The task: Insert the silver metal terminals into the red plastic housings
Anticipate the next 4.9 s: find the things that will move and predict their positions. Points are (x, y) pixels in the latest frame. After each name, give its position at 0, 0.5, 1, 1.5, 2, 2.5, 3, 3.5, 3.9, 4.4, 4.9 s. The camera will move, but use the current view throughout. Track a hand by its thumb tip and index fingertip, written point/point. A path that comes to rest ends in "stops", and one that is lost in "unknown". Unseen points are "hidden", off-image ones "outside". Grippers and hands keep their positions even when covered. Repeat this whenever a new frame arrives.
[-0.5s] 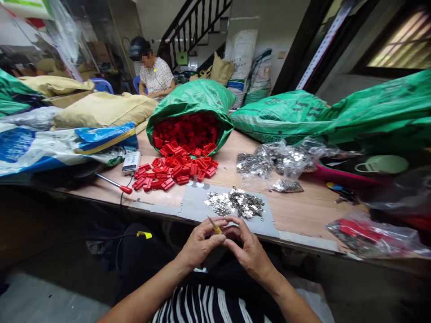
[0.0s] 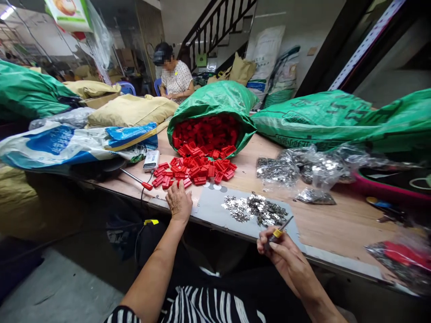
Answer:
small yellow-handled screwdriver: (278, 233) (286, 231) (282, 232) (282, 230) (291, 232) (309, 242) (295, 241) (299, 236) (277, 236) (260, 236) (251, 241)
red plastic housing: hidden (194, 194) (222, 234) (228, 247) (228, 249) (228, 245) (229, 244) (239, 241) (231, 237) (232, 240) (228, 244)
silver metal terminal: hidden hidden hidden hidden hidden hidden (283, 237) (279, 232) (255, 233) (240, 234) (237, 237)
left hand: (189, 192)/(183, 181) (194, 199)/(193, 197) (225, 238)/(219, 228) (225, 246)/(226, 230) (226, 247)/(227, 231) (229, 248)/(226, 231) (232, 244)/(229, 230) (243, 244)/(234, 228) (237, 247)/(229, 229) (233, 241)/(232, 224) (225, 236)/(234, 237)
right hand: (271, 239)/(269, 234) (275, 227)/(273, 223) (272, 227)/(269, 223) (273, 227)/(270, 223) (280, 226)/(279, 229) (294, 233)/(290, 234) (284, 237)/(281, 234) (282, 231)/(282, 231) (261, 233)/(259, 235) (245, 236)/(243, 235) (243, 239)/(235, 239)

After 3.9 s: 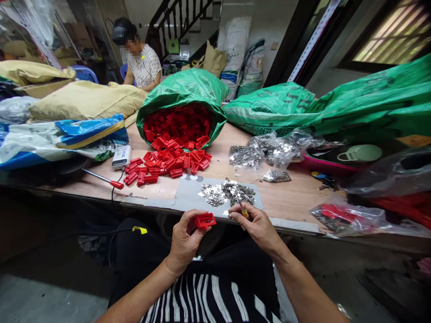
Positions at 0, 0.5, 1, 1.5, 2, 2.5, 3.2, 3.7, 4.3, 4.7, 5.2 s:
small yellow-handled screwdriver: (244, 213) (230, 215) (223, 221) (227, 215) (219, 220) (223, 221) (213, 199) (215, 196) (211, 214) (215, 213) (210, 210)
red plastic housing: (205, 221) (206, 223) (204, 227) (203, 228) (204, 232) (210, 230) (190, 217) (188, 213) (195, 215) (194, 215) (192, 212)
silver metal terminal: (227, 214) (214, 217) (211, 220) (211, 219) hidden hidden hidden hidden hidden hidden hidden
left hand: (211, 228)/(203, 214) (206, 224)/(207, 209) (201, 221)/(209, 220) (201, 223)/(209, 215) (202, 222)/(209, 218) (206, 225)/(212, 217) (194, 220)/(190, 207) (189, 215)/(185, 200) (197, 219)/(195, 203) stops
right hand: (231, 212)/(231, 214) (218, 217)/(216, 217) (216, 221)/(209, 221) (213, 217)/(213, 221) (208, 224)/(216, 225) (212, 225)/(217, 224) (210, 199)/(211, 199) (206, 198)/(208, 198) (198, 217)/(205, 215) (202, 214)/(208, 214) (207, 208)/(205, 211)

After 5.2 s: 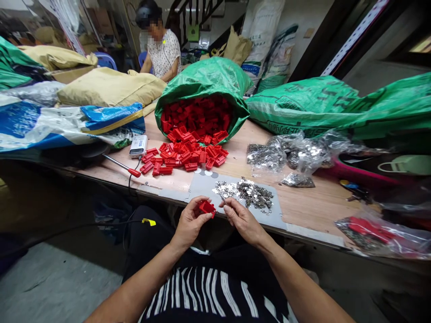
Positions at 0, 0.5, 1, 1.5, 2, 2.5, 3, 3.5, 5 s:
small yellow-handled screwdriver: (226, 208) (219, 209) (217, 209) (216, 207) (218, 209) (217, 209) (215, 208) (216, 209) (226, 214)
right hand: (223, 206)/(220, 209) (221, 209)/(215, 206) (220, 209)/(214, 208) (218, 210)/(213, 210) (218, 208)/(214, 209) (219, 209)/(214, 210) (216, 208)/(212, 209) (218, 209)/(214, 210) (226, 215)/(222, 212)

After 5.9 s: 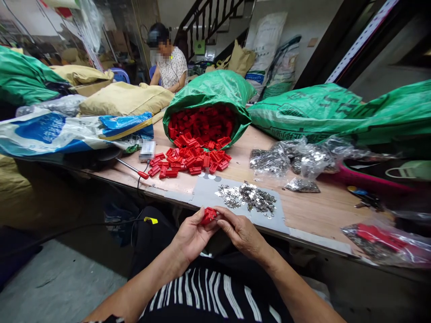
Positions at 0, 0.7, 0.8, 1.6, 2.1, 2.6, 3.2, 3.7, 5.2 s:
small yellow-handled screwdriver: (222, 216) (225, 220) (224, 220) (216, 185) (213, 183) (239, 232) (278, 222) (252, 225) (238, 226)
red plastic housing: (209, 215) (211, 218) (211, 219) (197, 223) hidden hidden hidden hidden hidden
red plastic housing: hidden hidden hidden hidden (211, 172) (208, 218) (214, 220) (217, 222) (219, 230)
silver metal terminal: hidden hidden hidden hidden hidden hidden (267, 216) (233, 220) hidden
left hand: (204, 207)/(211, 209) (206, 209)/(210, 211) (207, 210)/(210, 213) (202, 222)/(196, 218) (203, 221)/(201, 213) (209, 223)/(210, 213) (216, 225)/(212, 214) (220, 226)/(219, 215) (220, 234)/(222, 223)
right hand: (219, 220)/(210, 209) (213, 223)/(213, 216) (212, 225)/(213, 218) (213, 189)/(210, 182) (210, 187)/(206, 181) (227, 230)/(223, 220) (272, 217)/(270, 218) (238, 220)/(238, 221) (224, 226)/(230, 226)

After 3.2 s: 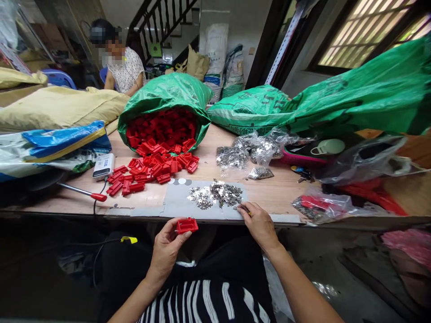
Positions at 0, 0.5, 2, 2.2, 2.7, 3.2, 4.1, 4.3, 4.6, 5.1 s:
small yellow-handled screwdriver: (245, 210) (222, 222) (210, 226) (209, 230) (209, 231) (220, 215) (201, 195) (203, 197) (198, 213) (200, 220)
red plastic housing: (187, 226) (189, 228) (192, 236) (193, 237) (193, 237) (187, 230) (177, 223) (176, 220) (178, 220) (183, 222)
silver metal terminal: (236, 207) (205, 222) hidden hidden hidden hidden hidden hidden hidden hidden
left hand: (189, 232)/(185, 220) (193, 232)/(190, 221) (194, 240)/(195, 228) (196, 241)/(194, 228) (196, 242)/(195, 230) (190, 236)/(187, 225) (177, 224)/(175, 208) (176, 220)/(174, 205) (179, 219)/(177, 205) (184, 223)/(182, 206)
right hand: (240, 207)/(239, 208) (208, 220)/(209, 221) (197, 230)/(203, 228) (198, 231)/(201, 228) (199, 233)/(202, 228) (206, 217)/(207, 214) (199, 195)/(198, 196) (200, 196)/(198, 197) (189, 216)/(190, 220) (190, 228)/(193, 224)

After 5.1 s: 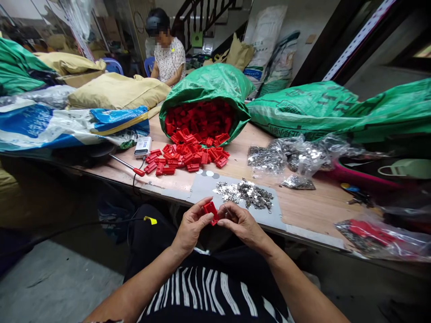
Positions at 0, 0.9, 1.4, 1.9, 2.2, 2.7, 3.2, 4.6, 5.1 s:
small yellow-handled screwdriver: (228, 215) (218, 209) (215, 209) (216, 209) (214, 206) (215, 208) (216, 208) (227, 199) (202, 175)
red plastic housing: (211, 213) (205, 202) (205, 202) (206, 204) (205, 202) (206, 203) (206, 204) (203, 227) hidden
left hand: (212, 214)/(211, 197) (211, 209)/(213, 193) (212, 209)/(213, 196) (211, 209)/(213, 198) (212, 209)/(212, 197) (211, 209)/(212, 197) (211, 210)/(211, 199) (203, 216)/(201, 222) (198, 223)/(195, 220)
right hand: (217, 220)/(220, 217) (219, 209)/(214, 208) (218, 209)/(213, 209) (217, 209)/(213, 210) (215, 207)/(211, 208) (218, 208)/(215, 209) (218, 206)/(215, 207) (225, 198)/(219, 199) (200, 177)/(198, 166)

